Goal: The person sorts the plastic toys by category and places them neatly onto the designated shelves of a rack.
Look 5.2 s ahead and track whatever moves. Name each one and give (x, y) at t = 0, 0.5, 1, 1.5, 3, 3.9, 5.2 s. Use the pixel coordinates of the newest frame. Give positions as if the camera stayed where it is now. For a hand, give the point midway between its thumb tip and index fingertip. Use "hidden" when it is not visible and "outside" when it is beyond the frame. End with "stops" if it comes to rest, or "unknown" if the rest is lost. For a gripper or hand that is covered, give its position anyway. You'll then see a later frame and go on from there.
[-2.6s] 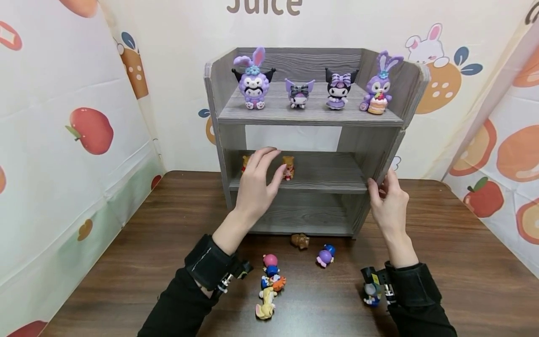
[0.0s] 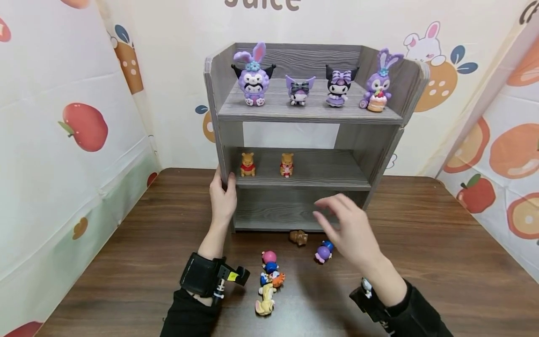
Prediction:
right hand: (317, 211) (301, 234) (295, 241) (295, 244) (304, 241) (303, 242) (299, 249)

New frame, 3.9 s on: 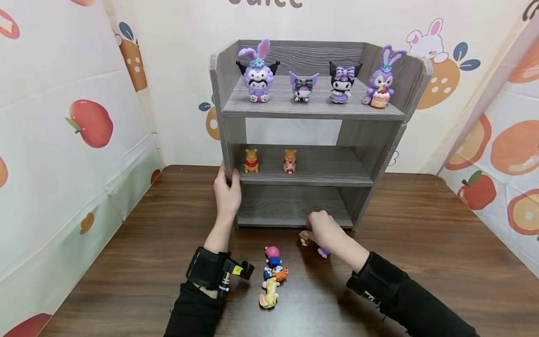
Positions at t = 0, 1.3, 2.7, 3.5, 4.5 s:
brown owl figurine: (305, 240) (304, 241) (329, 209) (331, 167) (325, 163)
right hand: (306, 238) (302, 245) (328, 212) (332, 168) (324, 161)

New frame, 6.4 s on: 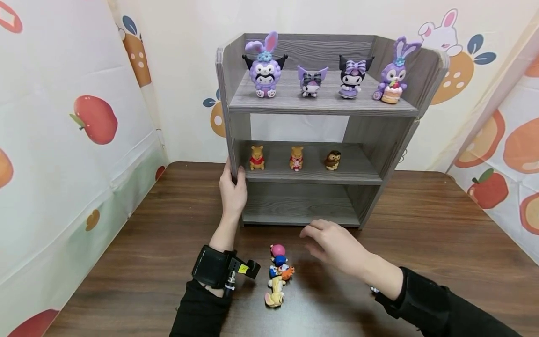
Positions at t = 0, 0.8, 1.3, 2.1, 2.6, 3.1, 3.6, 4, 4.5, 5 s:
yellow rabbit figurine: (275, 292) (275, 292) (269, 298) (274, 302) (278, 304) (293, 298) (294, 299) (295, 300) (298, 298) (319, 270)
right hand: (305, 244) (283, 287) (273, 303) (270, 307) (281, 310) (292, 303) (291, 301) (294, 304) (296, 300) (319, 274)

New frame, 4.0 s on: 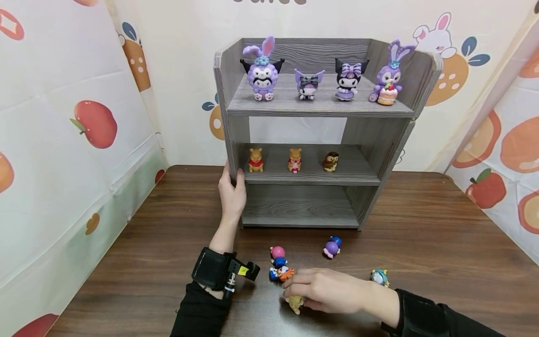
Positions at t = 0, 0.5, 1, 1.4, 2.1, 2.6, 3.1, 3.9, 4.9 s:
yellow rabbit figurine: (295, 301) (297, 299) (318, 271) (343, 234) (367, 168) (363, 162) (363, 163) (361, 165) (365, 161)
right hand: (293, 305) (296, 301) (318, 274) (343, 234) (369, 169) (366, 159) (369, 160) (368, 157) (385, 225)

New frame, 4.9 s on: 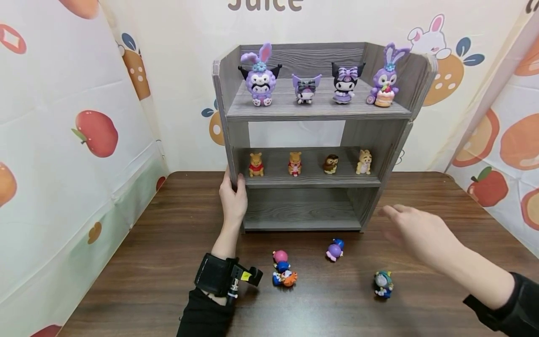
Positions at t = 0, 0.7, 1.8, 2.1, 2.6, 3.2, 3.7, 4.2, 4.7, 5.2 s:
small figurine with teal hat: (383, 285) (383, 285) (374, 270) (369, 262) (369, 262) (368, 262) (363, 248) (349, 220) (344, 213) (346, 212)
right hand: (386, 225) (382, 274) (375, 273) (369, 265) (370, 266) (368, 267) (362, 252) (353, 222) (349, 209) (350, 205)

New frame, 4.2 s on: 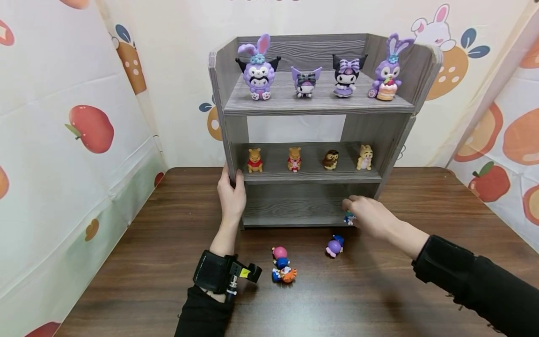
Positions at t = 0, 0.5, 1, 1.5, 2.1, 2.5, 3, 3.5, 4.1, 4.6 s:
small figurine with teal hat: (349, 217) (345, 210) (347, 208) stops
right hand: (353, 219) (349, 206) (350, 201) (350, 203) (345, 207) (336, 233) (331, 253) (334, 252) (332, 248) (332, 242)

